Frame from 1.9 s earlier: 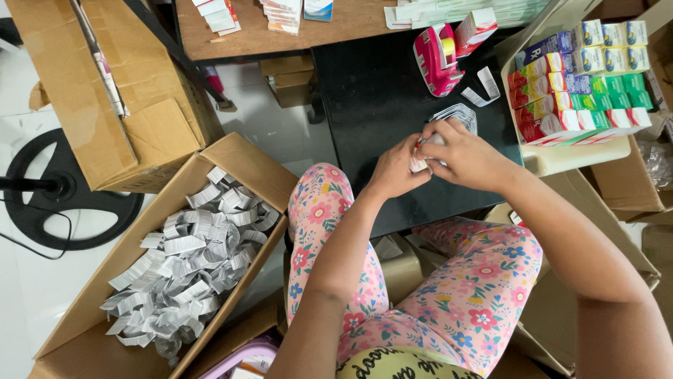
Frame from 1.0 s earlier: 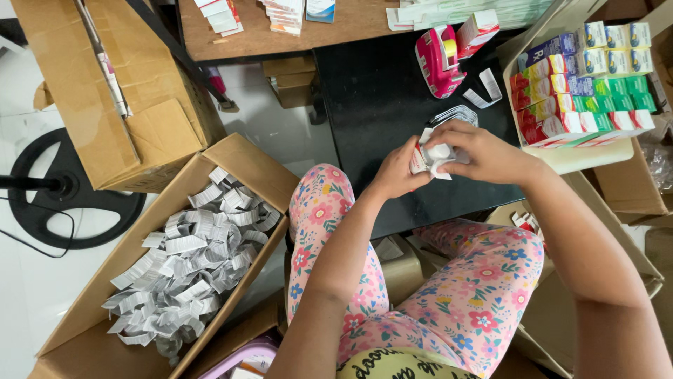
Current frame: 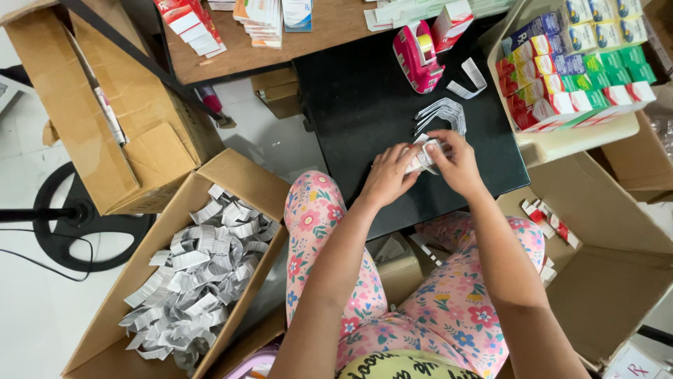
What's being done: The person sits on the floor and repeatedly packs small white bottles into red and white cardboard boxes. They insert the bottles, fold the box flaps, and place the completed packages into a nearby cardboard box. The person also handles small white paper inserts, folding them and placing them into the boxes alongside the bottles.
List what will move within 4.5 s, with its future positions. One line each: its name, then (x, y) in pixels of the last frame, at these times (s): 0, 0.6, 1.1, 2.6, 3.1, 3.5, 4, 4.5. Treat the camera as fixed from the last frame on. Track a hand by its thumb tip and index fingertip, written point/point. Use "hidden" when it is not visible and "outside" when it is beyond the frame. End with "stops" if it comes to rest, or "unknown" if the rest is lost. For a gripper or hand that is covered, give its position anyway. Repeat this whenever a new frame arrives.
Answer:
red and white medicine box: (417, 160) (415, 168) (414, 168) (414, 170) (416, 169) (408, 165) (404, 168) (410, 164)
small white bottle: (432, 152) (432, 163) hidden (432, 166) (441, 157) (431, 159) (428, 161) (435, 151)
folded white paper insert: (426, 157) hidden hidden (429, 164) (424, 157) (417, 156) (413, 153) (421, 155)
left hand: (416, 175)/(419, 145) (413, 178)/(416, 153) (415, 178)/(414, 153) (423, 183)/(414, 153) (423, 180)/(415, 146) (422, 181)/(416, 151) (423, 179)/(392, 140) (417, 175)/(411, 147)
right hand: (429, 148)/(430, 138) (424, 164)/(426, 154) (422, 162)/(420, 153) (426, 172)/(425, 158) (435, 163)/(440, 148) (428, 167)/(433, 141) (422, 172)/(433, 142) (423, 161)/(442, 135)

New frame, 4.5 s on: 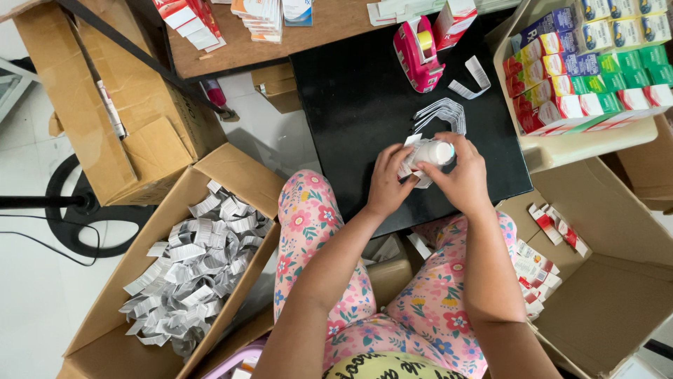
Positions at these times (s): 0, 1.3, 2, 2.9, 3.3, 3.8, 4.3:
red and white medicine box: (408, 166) (405, 164) (403, 163) (379, 156) (384, 161) (391, 166) (396, 155)
small white bottle: (431, 155) (423, 155) (439, 143) (408, 144) (404, 141) (426, 145) (427, 147)
folded white paper insert: (416, 158) (408, 158) (413, 148) (372, 148) (388, 170) (397, 160) (404, 155)
left hand: (416, 178)/(409, 149) (416, 175)/(403, 145) (422, 172)/(396, 148) (388, 166)/(378, 139) (386, 164)/(391, 146) (397, 185)/(398, 142) (395, 164)/(397, 157)
right hand: (419, 165)/(439, 137) (409, 165)/(429, 136) (441, 149)/(464, 121) (446, 152)/(435, 119) (399, 170)/(413, 132) (407, 165)/(432, 132) (410, 169)/(431, 130)

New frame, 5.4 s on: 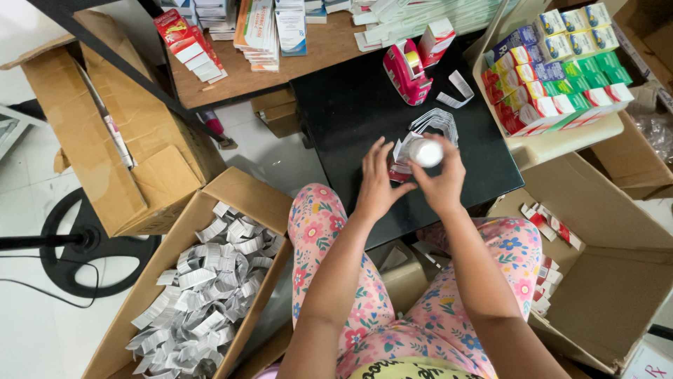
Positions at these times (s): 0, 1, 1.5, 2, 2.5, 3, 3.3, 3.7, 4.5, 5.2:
red and white medicine box: (401, 168) (415, 165) (418, 166) (418, 166) (417, 158) (419, 165) stops
small white bottle: (425, 153) (410, 155) (413, 158) (415, 158) (420, 158) (423, 164) (420, 164) (420, 166) (417, 166) (411, 167)
folded white paper insert: (407, 149) (424, 163) hidden hidden hidden (409, 167) (409, 166) (410, 166) hidden hidden
left hand: (411, 184)/(387, 144) (419, 176)/(401, 140) (417, 177)/(404, 145) (422, 176)/(403, 144) (424, 177)/(403, 144) (419, 181)/(410, 149) (420, 182)/(410, 150) (421, 181)/(410, 151) (422, 183)/(409, 151) (414, 182)/(407, 151)
right hand: (410, 161)/(435, 137) (403, 172)/(416, 144) (409, 174)/(422, 148) (408, 171)/(423, 146) (409, 174)/(428, 148) (414, 179)/(425, 149) (416, 178)/(419, 152) (416, 178)/(419, 152) (422, 165)/(428, 153) (413, 184)/(411, 174)

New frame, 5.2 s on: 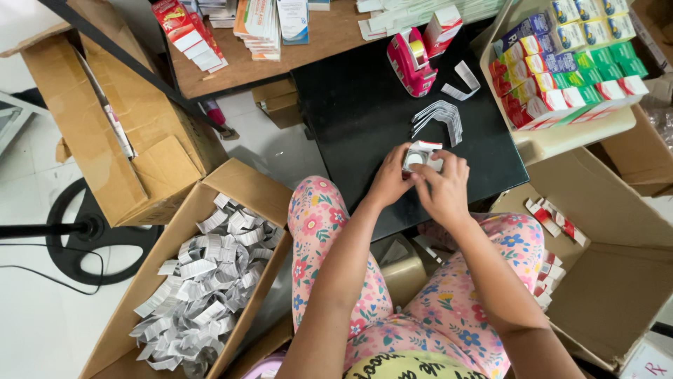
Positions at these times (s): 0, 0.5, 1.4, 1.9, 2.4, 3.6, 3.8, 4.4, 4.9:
red and white medicine box: (421, 160) (423, 161) (421, 158) (418, 159) (416, 166) (471, 143) (472, 136) (548, 37) (548, 55)
left hand: (417, 176)/(410, 145) (413, 175)/(412, 146) (421, 173)/(405, 148) (422, 178)/(404, 149) (423, 177)/(407, 151) (448, 183)/(430, 135) (464, 164)/(462, 127) (536, 61)/(540, 21) (536, 75)/(548, 38)
right hand: (416, 179)/(414, 169) (406, 185)/(410, 171) (442, 173)/(457, 161) (422, 174)/(430, 158) (425, 165)/(431, 161) (464, 156)/(477, 140) (470, 150)/(485, 131) (503, 138)/(530, 124) (507, 139)/(533, 122)

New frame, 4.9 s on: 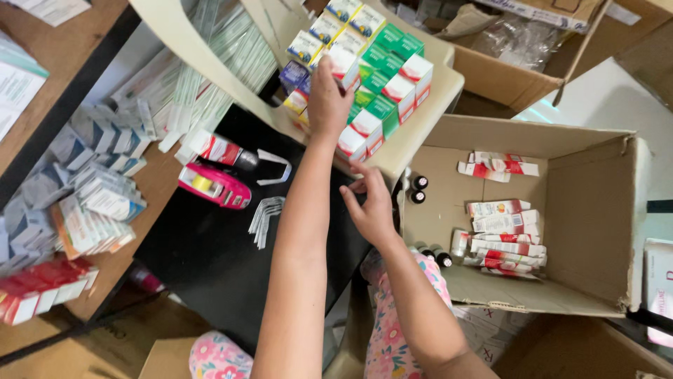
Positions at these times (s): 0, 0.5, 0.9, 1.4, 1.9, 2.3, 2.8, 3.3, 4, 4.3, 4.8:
red and white medicine box: (343, 69) (240, 134) (229, 161) (231, 158) (241, 160) (245, 156) stops
small white bottle: hidden hidden hidden hidden hidden hidden (388, 174) (399, 169) (458, 167) (455, 165) (316, 217)
red and white medicine box: hidden hidden hidden hidden hidden hidden hidden hidden (484, 218) (485, 187) (477, 160)
left hand: (352, 89)/(329, 58) (268, 139)/(231, 135) (245, 169)/(225, 161) (247, 163)/(233, 164) (263, 165)/(235, 163) (403, 153)/(397, 147) (391, 162)/(389, 155) (444, 174)/(418, 145) (459, 184)/(446, 161) (460, 180)/(447, 159) (336, 220)/(309, 206)
right hand: (344, 189)/(353, 161) (341, 193)/(348, 168) (333, 197)/(337, 174) (332, 199)/(334, 179) (336, 198)/(338, 178) (412, 155)/(417, 145) (394, 187)/(393, 176) (401, 179)/(404, 166) (479, 224)/(481, 224) (493, 190)/(493, 188) (491, 170)/(484, 160)

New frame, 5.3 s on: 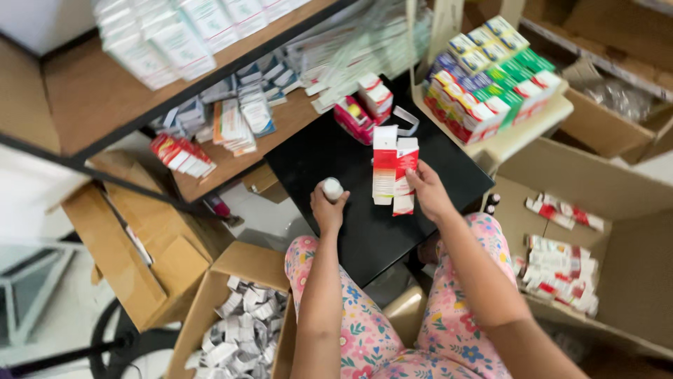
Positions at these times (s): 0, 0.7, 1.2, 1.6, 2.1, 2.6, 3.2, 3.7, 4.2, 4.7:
red and white medicine box: (394, 169) (366, 197) (376, 205) (384, 220) (377, 223) (378, 220) (373, 211) (382, 192) stops
left hand: (348, 194)/(323, 182) (383, 206)/(351, 186) (382, 206)/(358, 183) (389, 219)/(382, 194) (386, 214)/(369, 186) (385, 207)/(370, 187) (359, 190)/(377, 197) (392, 201)/(367, 177) (387, 204)/(368, 180) (382, 199)/(376, 188)
right hand: (407, 169)/(400, 164) (380, 206)/(376, 185) (382, 216)/(380, 182) (404, 185)/(402, 171) (389, 195)/(381, 191) (386, 198)/(376, 189) (384, 214)/(376, 190) (388, 208)/(387, 190) (388, 192)/(386, 181) (392, 183)/(393, 185)

